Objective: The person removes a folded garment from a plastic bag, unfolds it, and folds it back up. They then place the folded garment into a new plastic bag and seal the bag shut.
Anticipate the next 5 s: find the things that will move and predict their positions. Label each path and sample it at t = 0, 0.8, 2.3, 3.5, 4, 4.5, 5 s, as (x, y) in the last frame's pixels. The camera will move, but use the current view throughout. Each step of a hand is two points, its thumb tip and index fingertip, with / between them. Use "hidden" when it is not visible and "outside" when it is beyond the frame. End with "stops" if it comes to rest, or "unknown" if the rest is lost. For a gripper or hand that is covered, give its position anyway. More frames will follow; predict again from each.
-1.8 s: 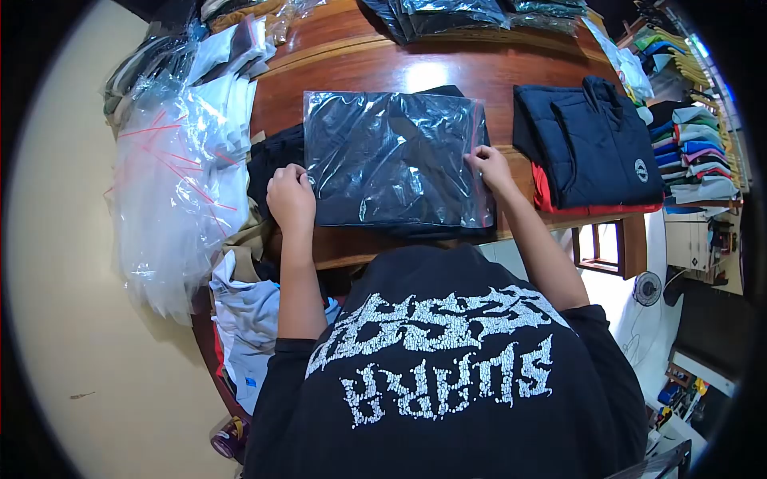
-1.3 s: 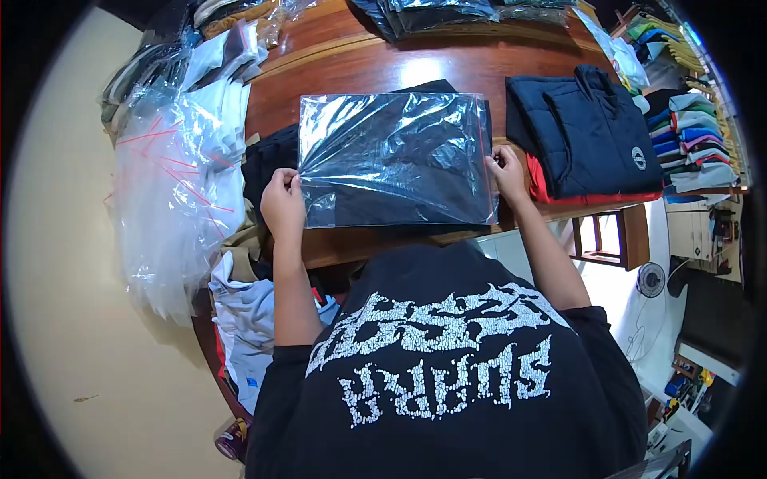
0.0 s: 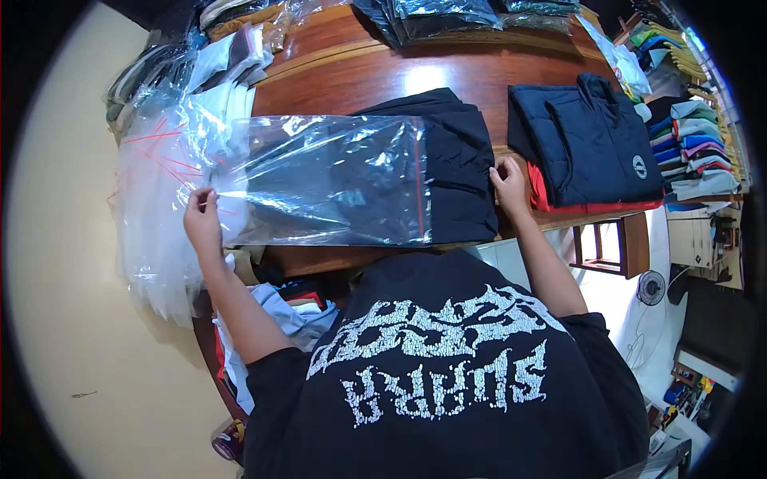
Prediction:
empty clear zip bag: (324, 181) (198, 152) (124, 224) hidden hidden hidden hidden
black shorts: (425, 180) (425, 180) (425, 180) (410, 173) (424, 113) (411, 29) (413, 160)
left hand: (211, 193)/(211, 191) (70, 132)/(69, 127) (274, 337)/(280, 328) (407, 195)/(396, 175) (249, 60)/(267, 55) (131, 82)/(158, 27) (309, 216)/(307, 203)
right hand: (491, 169)/(496, 170) (492, 169)/(498, 170) (492, 166)/(497, 163) (399, 193)/(399, 181) (606, 58)/(601, 33) (716, 153)/(696, 122) (473, 263)/(465, 244)

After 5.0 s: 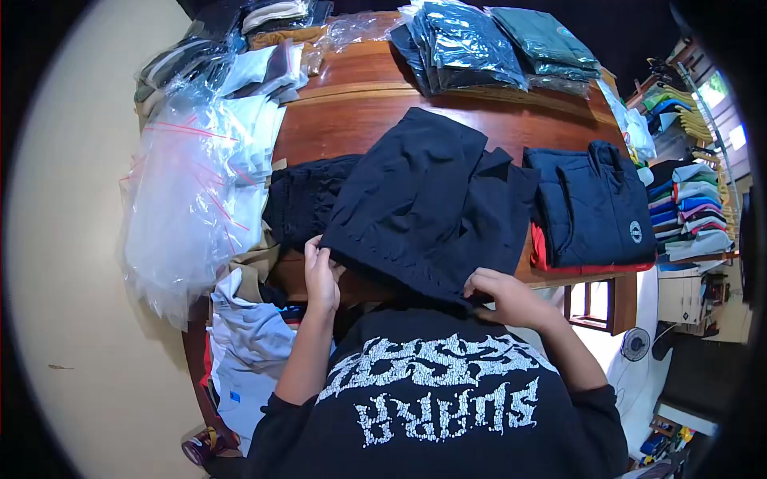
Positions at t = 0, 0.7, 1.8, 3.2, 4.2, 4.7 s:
black shorts: (429, 210) (406, 213) (364, 205) (394, 211) (455, 214) (455, 214)
black garment in clear zip bag: (467, 43) (467, 43) (467, 43) (467, 43) (465, 31) (451, 31)
left hand: (326, 248)/(326, 235) (335, 278)/(322, 262) (268, 281)/(253, 270) (352, 196)/(345, 168) (371, 190)/(366, 165) (368, 188)/(364, 163)
right hand: (476, 314)/(472, 296) (414, 255)/(398, 232) (454, 130)/(456, 110) (436, 206)/(451, 176) (454, 80)/(464, 53) (454, 70)/(444, 63)

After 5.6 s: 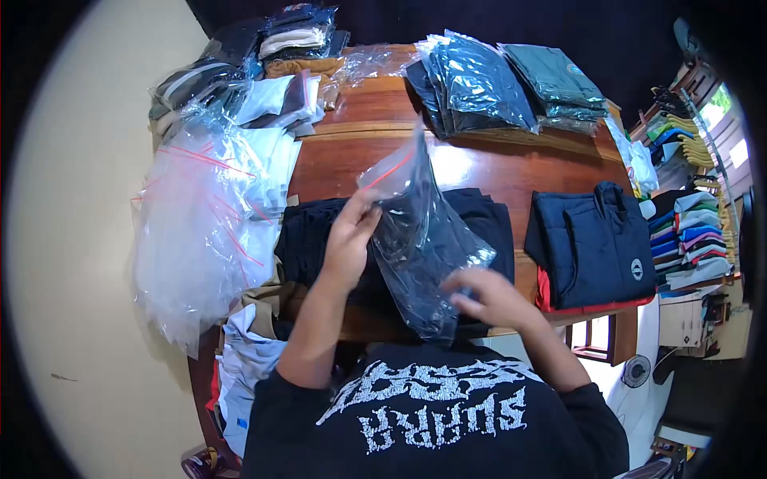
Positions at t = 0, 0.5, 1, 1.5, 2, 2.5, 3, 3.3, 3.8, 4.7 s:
black garment in clear zip bag: (422, 239) (383, 192) (384, 239) (387, 237) stops
left hand: (378, 211)/(385, 193) (368, 71)/(384, 70) (436, 289)/(425, 286) (429, 293)/(423, 292) (432, 292)/(429, 292) (440, 302)/(430, 299) (431, 298)/(428, 296) (428, 299)/(426, 297) stops
right hand: (460, 303)/(453, 291) (511, 260)/(519, 226) (458, 284)/(452, 283) (446, 292)/(443, 290) (441, 295)/(442, 297) (439, 295)/(441, 300) (436, 296)/(438, 300) (434, 302)/(437, 300) (431, 307)/(435, 306) (433, 308)/(437, 307)

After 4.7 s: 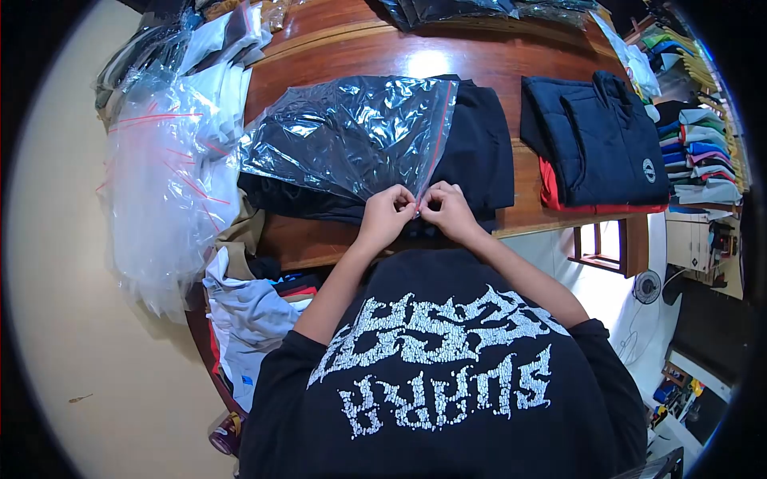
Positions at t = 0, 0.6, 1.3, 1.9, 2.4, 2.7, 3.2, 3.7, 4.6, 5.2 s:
left hand: (413, 207)/(411, 204) (411, 206)/(407, 203) (412, 195)/(410, 199) (410, 195)/(410, 200) (411, 194)/(410, 200) (411, 196)/(408, 200) (425, 188)/(415, 186) (419, 188)/(413, 189) (419, 186)/(413, 189) (420, 181)/(412, 184)
right hand: (422, 211)/(427, 209) (421, 208)/(426, 206) (422, 199)/(427, 200) (422, 199)/(427, 201) (423, 200)/(428, 200) (425, 187)/(430, 191) (432, 186)/(433, 192) (428, 188)/(429, 195) (428, 184)/(429, 192) (430, 181)/(430, 190)

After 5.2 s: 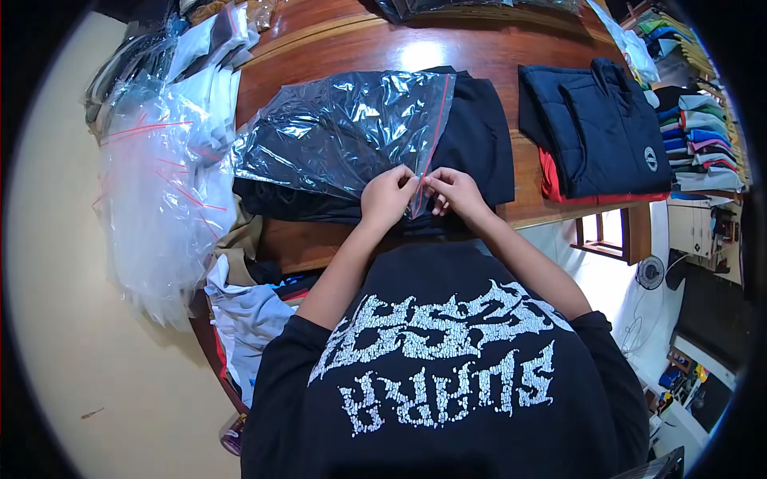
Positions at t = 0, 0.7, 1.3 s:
left hand: (417, 179)/(410, 181) (415, 174)/(410, 178) (421, 167)/(412, 165)

